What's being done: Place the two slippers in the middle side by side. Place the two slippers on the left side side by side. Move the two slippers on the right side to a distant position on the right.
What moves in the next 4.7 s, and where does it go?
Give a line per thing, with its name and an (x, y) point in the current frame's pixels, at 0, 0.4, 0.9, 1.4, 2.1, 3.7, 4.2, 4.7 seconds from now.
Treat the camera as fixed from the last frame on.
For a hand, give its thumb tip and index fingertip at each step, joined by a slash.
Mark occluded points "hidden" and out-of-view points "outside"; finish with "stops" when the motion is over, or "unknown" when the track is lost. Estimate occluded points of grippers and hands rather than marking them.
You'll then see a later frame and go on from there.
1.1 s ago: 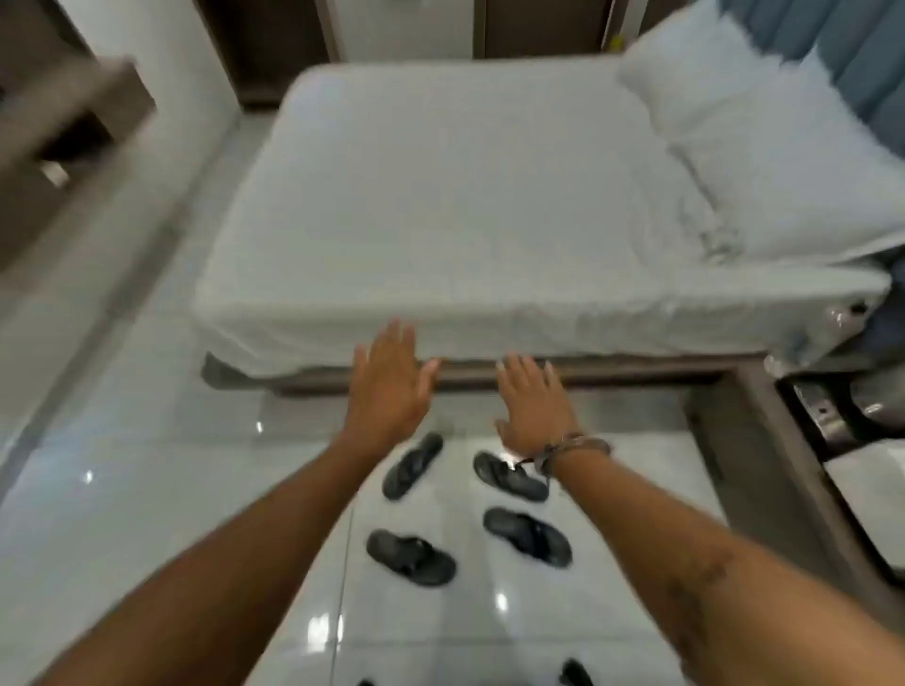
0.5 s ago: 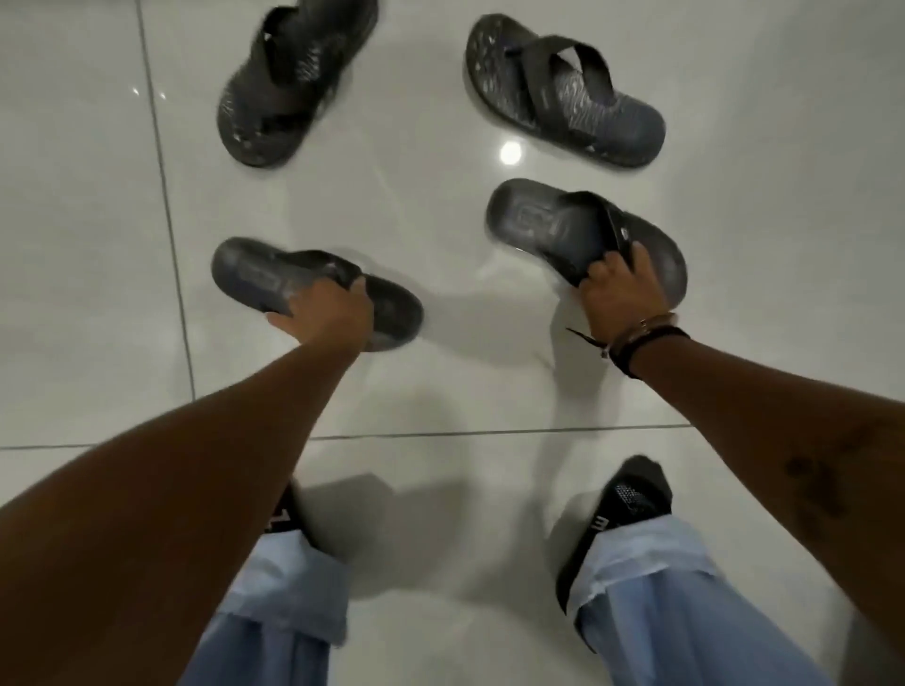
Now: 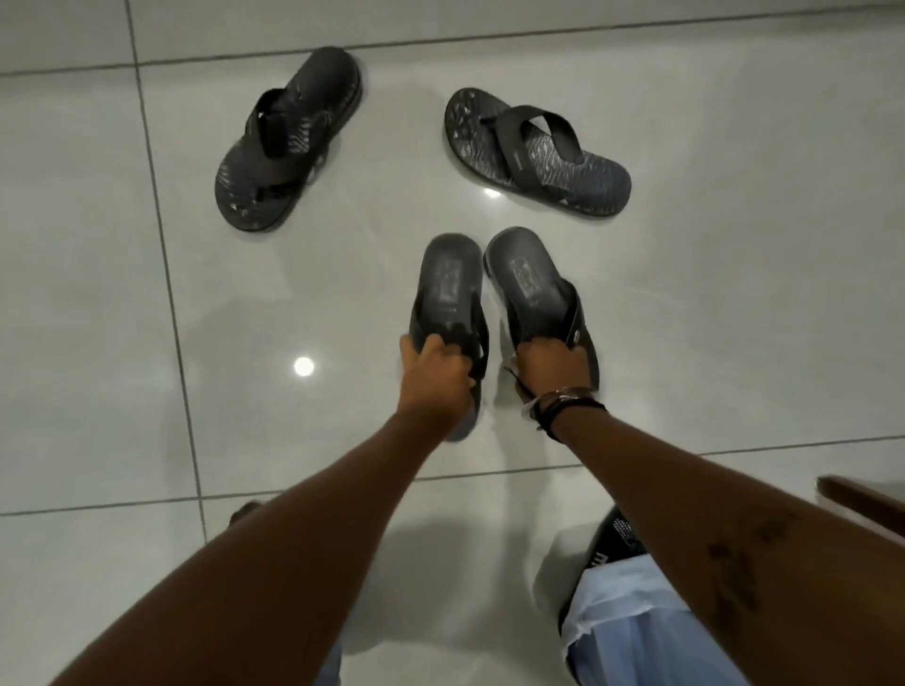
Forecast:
black flip-flop with silver badge: (448, 335) (447, 339) (447, 339) (447, 339) (447, 339) (614, 133) (614, 140) (615, 141)
black flip-flop with silver badge: (546, 317) (547, 332) (547, 332) (547, 332) (547, 332) (703, 137) (703, 140) (705, 129)
black flip-flop with patterned sole: (288, 139) (288, 139) (298, 145) (249, 356) stops
black flip-flop with patterned sole: (536, 156) (536, 156) (509, 151) (339, 344) (336, 368) stops
left hand: (468, 374)/(465, 375) (429, 287)/(439, 270) (299, 166)/(295, 161) (259, 370)/(270, 376) (250, 346)/(256, 358) (420, 253)/(385, 207) stops
right hand: (525, 361)/(523, 365) (534, 228)/(549, 233) (469, 140)/(469, 135) (333, 380)/(326, 373) (359, 351)/(366, 328) (680, 94)/(680, 98) (655, 117)/(664, 136) (653, 127)/(673, 113)

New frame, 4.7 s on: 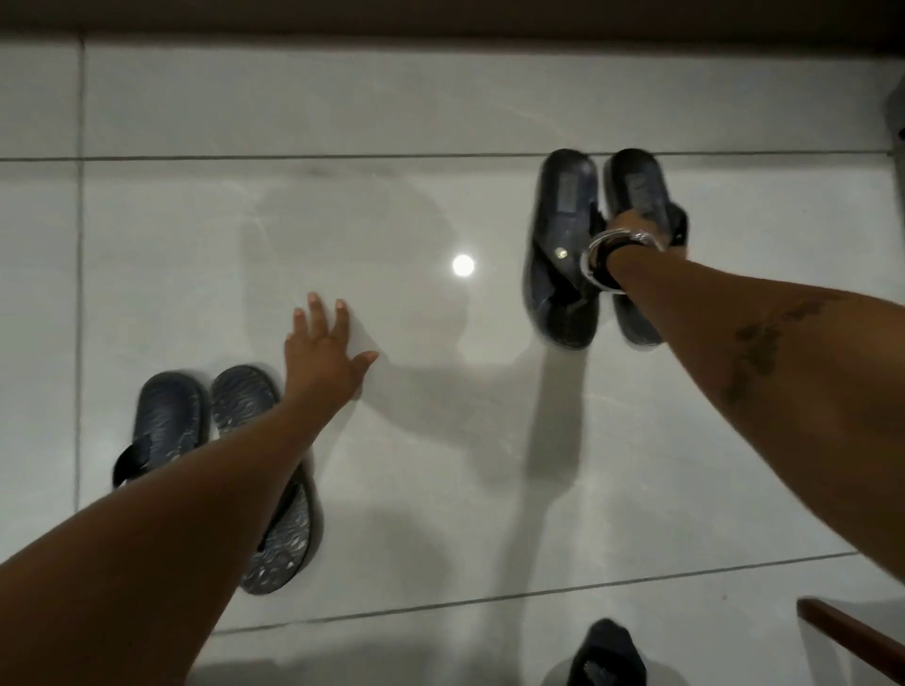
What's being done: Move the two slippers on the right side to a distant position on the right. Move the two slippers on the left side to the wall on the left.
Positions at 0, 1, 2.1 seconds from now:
black flip-flop with silver badge: (645, 246) (619, 245) (619, 245)
black flip-flop with patterned sole: (163, 464) (151, 474) (40, 253)
black flip-flop with patterned sole: (269, 481) (249, 465) (129, 257)
left hand: (371, 354)/(335, 304) (197, 471)/(187, 484) (88, 214)/(46, 246)
right hand: (598, 240)/(615, 228) (386, 455)/(380, 371) (394, 448)/(381, 367)

